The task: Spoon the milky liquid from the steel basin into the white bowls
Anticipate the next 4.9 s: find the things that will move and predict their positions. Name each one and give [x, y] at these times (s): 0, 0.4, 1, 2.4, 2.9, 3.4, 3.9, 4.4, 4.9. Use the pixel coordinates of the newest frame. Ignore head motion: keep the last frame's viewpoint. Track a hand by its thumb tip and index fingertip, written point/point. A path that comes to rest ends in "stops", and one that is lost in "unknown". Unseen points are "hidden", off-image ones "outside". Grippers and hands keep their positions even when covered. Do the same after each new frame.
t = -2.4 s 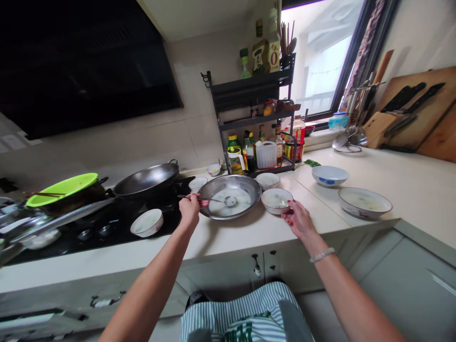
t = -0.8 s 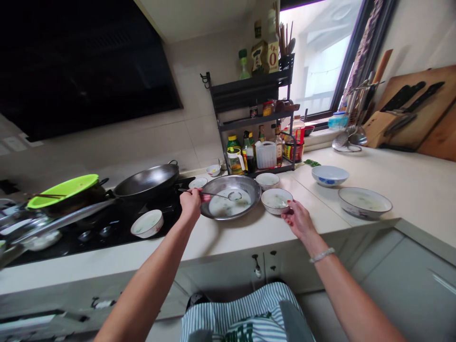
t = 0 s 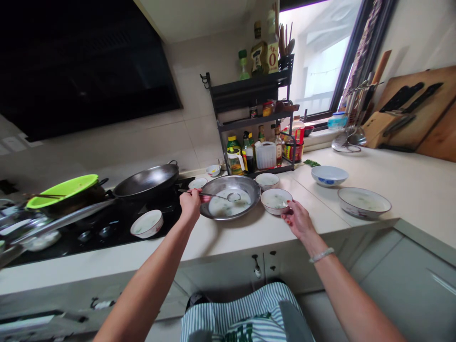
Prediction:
steel ladle: [218, 197] [218, 197] [217, 196] [263, 190] [228, 186] [210, 201] [215, 201] [217, 198] [225, 191]
left hand: [197, 191]/[202, 190] [197, 190]/[201, 189] [196, 190]/[201, 189] [255, 186]/[259, 187] [207, 182]/[212, 183] [199, 195]/[204, 197] [194, 195]/[199, 194] [197, 193]/[201, 191] [204, 186]/[209, 184]

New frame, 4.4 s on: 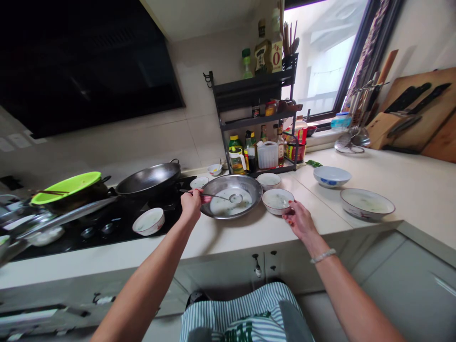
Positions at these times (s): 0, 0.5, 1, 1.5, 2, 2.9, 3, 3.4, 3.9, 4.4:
steel ladle: [219, 197] [227, 190] [249, 184] [263, 193] [219, 193] [217, 200] [217, 200] [217, 200] [217, 199] [231, 188]
left hand: [198, 192]/[203, 190] [206, 185]/[211, 182] [232, 174]/[237, 176] [257, 193]/[259, 193] [202, 185]/[208, 187] [196, 194]/[201, 193] [196, 194]/[201, 193] [195, 194]/[200, 193] [196, 194]/[200, 192] [210, 182]/[215, 180]

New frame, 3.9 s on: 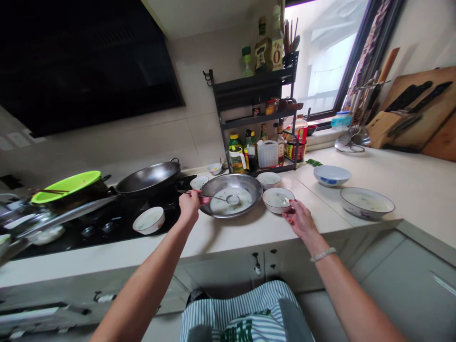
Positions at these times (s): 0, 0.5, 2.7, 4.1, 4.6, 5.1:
steel ladle: [217, 198] [231, 187] [218, 200] [217, 198] [218, 198] [235, 186]
left hand: [196, 193]/[200, 191] [210, 180]/[215, 179] [197, 195]/[202, 194] [196, 193]/[200, 191] [196, 193]/[200, 191] [212, 180]/[218, 178]

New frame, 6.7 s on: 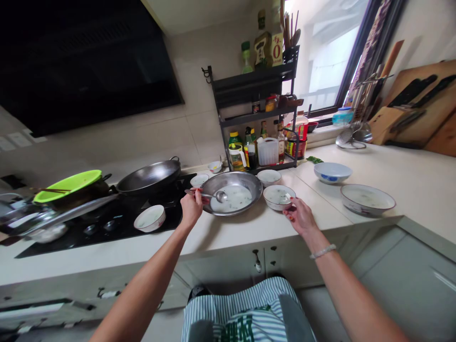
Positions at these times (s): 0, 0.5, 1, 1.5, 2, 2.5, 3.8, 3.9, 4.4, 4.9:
steel ladle: [210, 196] [218, 197] [210, 196] [219, 198] [215, 195] [218, 195] [242, 181] [247, 181] [265, 186] [246, 183]
left hand: [200, 189]/[205, 191] [198, 192]/[203, 191] [198, 188]/[203, 190] [201, 191]/[207, 190] [197, 189]/[204, 188] [197, 190]/[202, 188] [221, 174]/[226, 174] [228, 172]/[234, 174] [257, 186]/[260, 186] [221, 180]/[226, 179]

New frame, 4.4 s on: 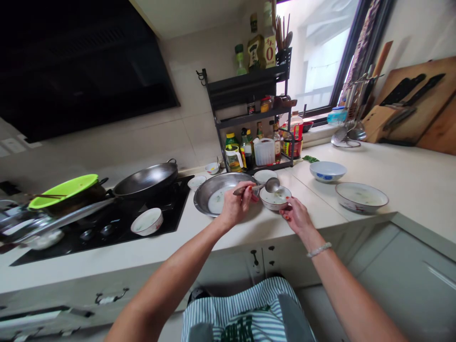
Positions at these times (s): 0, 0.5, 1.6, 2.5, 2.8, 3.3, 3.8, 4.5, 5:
steel ladle: [260, 186] [242, 184] [215, 200] [219, 193] [222, 192] [236, 183] [258, 189] [213, 195] [215, 198]
left hand: [251, 187]/[255, 186] [217, 181]/[222, 181] [195, 196]/[201, 196] [199, 188]/[205, 186] [201, 186]/[206, 185] [217, 176]/[224, 175] [252, 191]/[257, 190] [200, 190]/[206, 192] [201, 192]/[207, 194]

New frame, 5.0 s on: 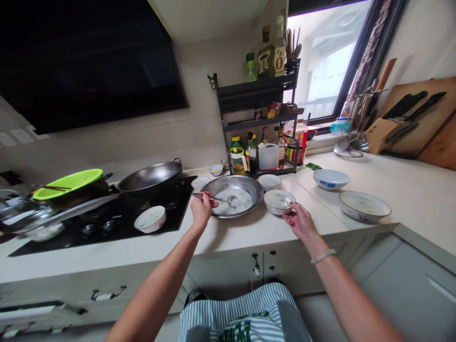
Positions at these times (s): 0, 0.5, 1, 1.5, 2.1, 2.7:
steel ladle: [219, 199] [218, 197] [221, 195] [233, 186] [262, 195] [224, 193]
left hand: [206, 193]/[212, 194] [199, 192]/[205, 192] [202, 189]/[208, 188] [212, 181]/[217, 179] [253, 196]/[256, 195] [210, 188]/[214, 190]

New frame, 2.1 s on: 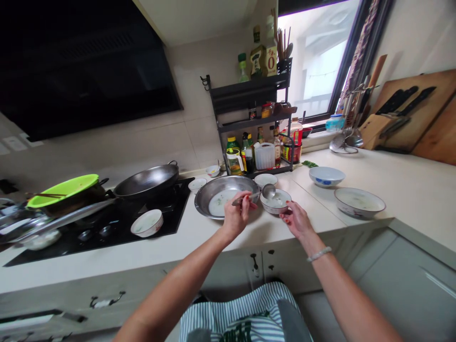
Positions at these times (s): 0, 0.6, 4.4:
steel ladle: [257, 195] [220, 194] [215, 213]
small white bowl: [276, 201] [275, 201] [289, 176]
left hand: [248, 196]/[251, 195] [205, 190]/[210, 192] [206, 229]/[209, 231]
right hand: [284, 202]/[287, 204] [284, 202]/[287, 203] [315, 174]/[326, 170]

